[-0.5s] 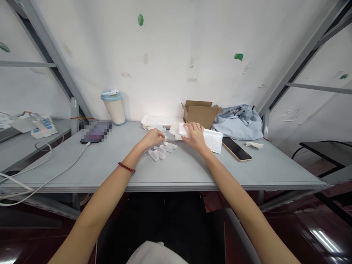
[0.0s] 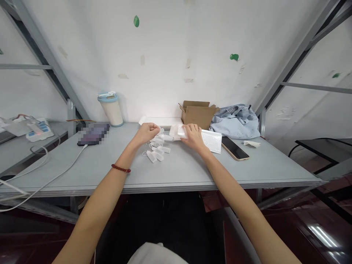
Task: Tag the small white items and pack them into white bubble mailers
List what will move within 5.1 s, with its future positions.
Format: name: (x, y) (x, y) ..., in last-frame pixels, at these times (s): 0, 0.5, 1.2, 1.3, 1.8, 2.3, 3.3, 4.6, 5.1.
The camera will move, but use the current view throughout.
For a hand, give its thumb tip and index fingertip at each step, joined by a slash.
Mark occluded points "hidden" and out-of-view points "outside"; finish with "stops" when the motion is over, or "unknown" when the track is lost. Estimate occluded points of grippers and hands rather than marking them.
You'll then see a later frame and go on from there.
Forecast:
white bubble mailer: (200, 139) (195, 139) (198, 138) (198, 138) (199, 138) (195, 138) (198, 139) (193, 139) (189, 141)
small white tagged item: hidden hidden (161, 135) (161, 135) (157, 127) (170, 132) hidden hidden hidden
left hand: (159, 132)/(159, 133) (164, 131)/(164, 132) (160, 135)/(161, 136) (160, 134)/(161, 136) (159, 125)/(160, 127) (171, 134)/(173, 135) (154, 138)/(153, 140) (163, 129)/(160, 126) (167, 141)/(164, 141)
right hand: (182, 137)/(182, 128) (176, 139)/(176, 129) (180, 136)/(181, 127) (180, 136)/(181, 127) (181, 136)/(181, 128) (177, 137)/(176, 128) (180, 136)/(180, 128) (174, 139)/(174, 131) (170, 147)/(167, 133)

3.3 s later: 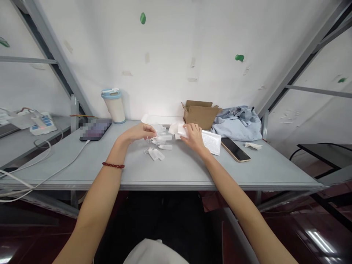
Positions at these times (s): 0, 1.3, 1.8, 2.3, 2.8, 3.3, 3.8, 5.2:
white bubble mailer: (200, 139) (195, 139) (190, 141) (178, 136) (181, 134) (197, 126) (195, 132) (201, 130)
left hand: (156, 136)/(155, 138) (165, 127)/(163, 125) (169, 139)/(166, 139) (169, 137)/(169, 136) (166, 126)/(168, 130) (174, 129)/(171, 135) (177, 136)/(178, 133) (166, 122)/(168, 120)
right hand: (182, 135)/(182, 127) (175, 138)/(176, 130) (171, 145)/(169, 132) (172, 141)/(168, 126) (181, 135)/(175, 134) (182, 127)/(184, 119) (190, 140)/(190, 130) (193, 136)/(193, 130)

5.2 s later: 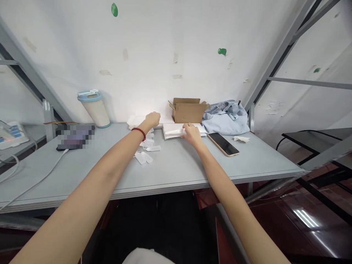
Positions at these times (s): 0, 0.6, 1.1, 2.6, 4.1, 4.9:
white bubble mailer: (150, 120) (152, 117) (158, 121) (185, 137) (188, 139) (188, 139)
small white tagged item: (153, 148) (153, 148) (153, 148) (153, 148) (153, 148) (145, 146)
left hand: (154, 122)/(156, 120) (158, 124)/(159, 125) (132, 117)/(131, 115) (139, 154)/(139, 155) (143, 146)/(135, 146) (140, 131)/(139, 132)
right hand: (183, 135)/(182, 129) (173, 129)/(174, 121) (177, 129)/(173, 132) (168, 138)/(166, 127) (164, 137)/(166, 127) (164, 138)/(166, 128)

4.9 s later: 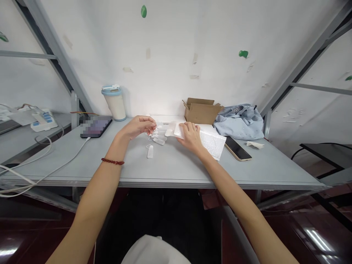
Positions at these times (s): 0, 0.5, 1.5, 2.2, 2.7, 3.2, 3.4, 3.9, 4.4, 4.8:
white bubble mailer: (201, 139) (200, 138) (201, 140) (201, 141) (201, 141) (201, 141) (201, 141) (201, 141) (198, 141) (194, 136)
small white tagged item: (150, 152) (150, 152) (151, 152) (160, 131) (163, 132) (164, 133) (163, 132) (170, 133) hidden hidden
left hand: (157, 126)/(156, 127) (163, 129)/(163, 131) (154, 147)/(146, 145) (159, 126)/(157, 128) (163, 126)/(162, 129) (162, 127)/(160, 128) (160, 125)/(158, 127) (170, 131)/(169, 132) (173, 136)/(172, 137) (168, 132)/(168, 132)
right hand: (177, 136)/(179, 126) (175, 136)/(177, 127) (176, 138)/(174, 128) (175, 137)/(174, 128) (175, 138)/(175, 128) (175, 138)/(174, 128) (175, 138)/(174, 128) (173, 138)/(172, 129) (170, 139)/(170, 128) (177, 138)/(178, 123)

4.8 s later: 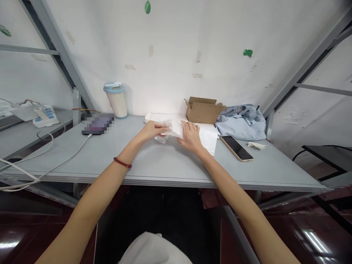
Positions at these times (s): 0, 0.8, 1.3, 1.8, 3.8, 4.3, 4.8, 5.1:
left hand: (170, 130)/(170, 131) (172, 133)/(172, 134) (170, 134)/(168, 138) (172, 137)/(170, 137) unknown
right hand: (178, 137)/(179, 122) (179, 137)/(177, 125) (179, 136)/(177, 126) (176, 137)/(175, 129) (181, 135)/(181, 123) (175, 140)/(177, 124) (178, 136)/(174, 125) (179, 137)/(174, 126)

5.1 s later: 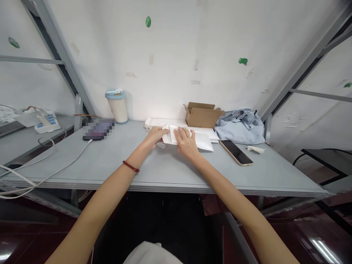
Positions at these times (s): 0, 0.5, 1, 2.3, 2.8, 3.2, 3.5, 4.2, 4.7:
white bubble mailer: (191, 138) (194, 139) (196, 137) (196, 128) stops
white bubble mailer: (166, 122) (166, 122) (166, 122) (166, 122) (166, 122) (163, 111) (166, 102) (187, 121) (196, 134)
left hand: (171, 131)/(169, 133) (170, 128)/(171, 132) (175, 136)/(177, 138) unknown
right hand: (179, 141)/(173, 131) (179, 139)/(174, 133) (179, 137)/(180, 135) (206, 135)/(200, 130) (204, 134)/(198, 131) (202, 135)/(196, 130) (206, 135)/(199, 130) (200, 129)/(197, 126) (190, 134)/(185, 135)

